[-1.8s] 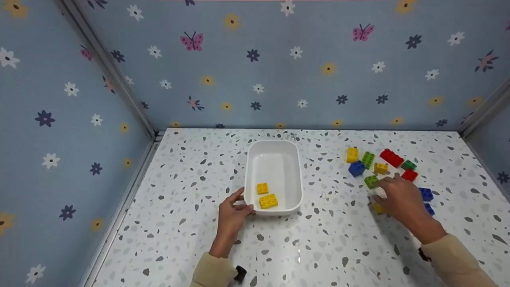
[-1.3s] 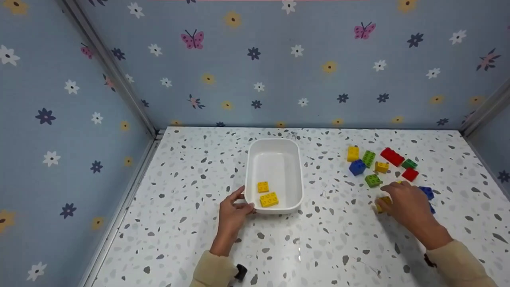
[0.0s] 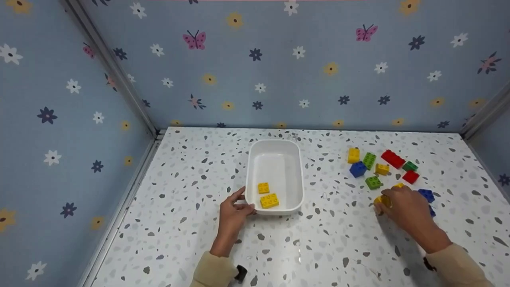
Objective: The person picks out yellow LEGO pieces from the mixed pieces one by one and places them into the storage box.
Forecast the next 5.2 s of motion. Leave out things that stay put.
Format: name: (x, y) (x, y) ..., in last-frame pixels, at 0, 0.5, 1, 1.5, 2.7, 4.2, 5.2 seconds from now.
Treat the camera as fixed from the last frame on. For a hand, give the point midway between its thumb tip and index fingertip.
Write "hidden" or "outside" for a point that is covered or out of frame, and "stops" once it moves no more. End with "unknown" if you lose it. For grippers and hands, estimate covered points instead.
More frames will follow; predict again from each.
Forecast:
small yellow LEGO brick: (382, 202) (378, 196) (373, 192) (369, 190) (354, 180) (336, 176) (322, 169)
right hand: (374, 198) (369, 193) (365, 190) (360, 187) (345, 176) (328, 172) (314, 165)

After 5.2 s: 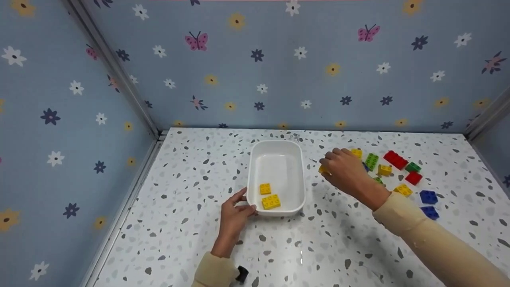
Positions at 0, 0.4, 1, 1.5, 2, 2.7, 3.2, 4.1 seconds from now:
small yellow LEGO brick: (324, 170) (317, 168) (306, 166) (295, 166) (288, 169) (280, 172) (272, 172) (269, 173)
right hand: (315, 166) (309, 164) (299, 163) (289, 162) (283, 164) (274, 166) (266, 165) (263, 164)

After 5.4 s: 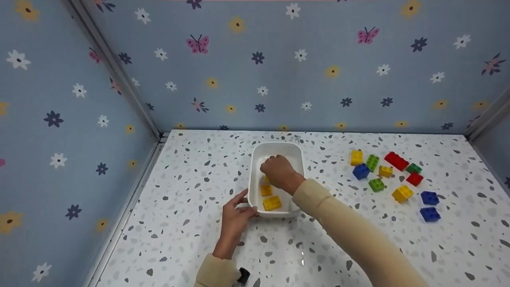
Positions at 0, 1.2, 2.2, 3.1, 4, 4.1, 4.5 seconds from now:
right hand: (260, 170) (268, 173) (289, 168) (322, 161) (341, 156) (343, 156) (347, 155)

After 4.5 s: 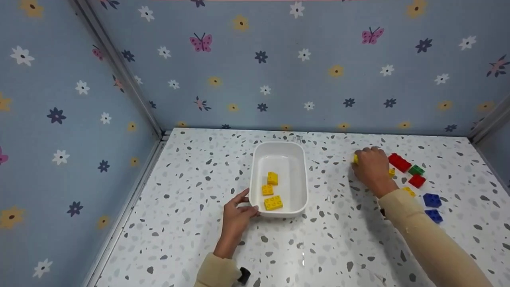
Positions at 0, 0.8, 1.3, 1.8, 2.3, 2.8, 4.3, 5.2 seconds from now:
long yellow LEGO brick: (356, 159) (357, 156) (356, 156) (355, 156) (354, 156) (351, 153) (313, 145) (290, 152)
right hand: (349, 156) (353, 155) (352, 155) (353, 154) (352, 155) (348, 153) (310, 145) (287, 152)

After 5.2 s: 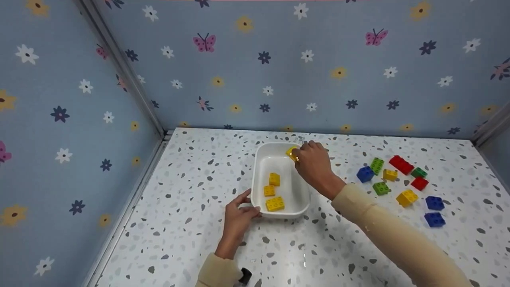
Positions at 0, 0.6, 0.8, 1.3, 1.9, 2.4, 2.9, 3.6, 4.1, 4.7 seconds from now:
long yellow LEGO brick: (292, 153) (287, 157) (285, 158) (282, 160) (282, 161) (281, 164) (279, 167) (279, 167) (285, 168) (285, 168)
right hand: (289, 153) (283, 155) (282, 155) (279, 157) (280, 157) (279, 158) (279, 159) (278, 160) (281, 158) (285, 157)

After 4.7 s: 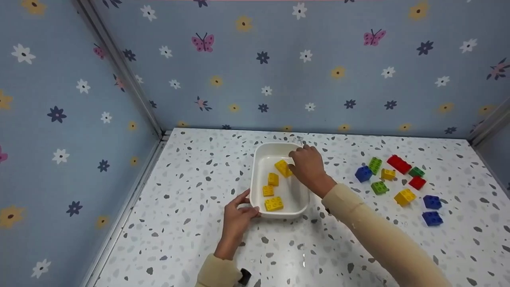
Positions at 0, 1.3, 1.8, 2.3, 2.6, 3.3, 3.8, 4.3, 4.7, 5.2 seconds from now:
right hand: (284, 157) (318, 165) (332, 168) (343, 170) (351, 172) (366, 173) (375, 172) (382, 171) stops

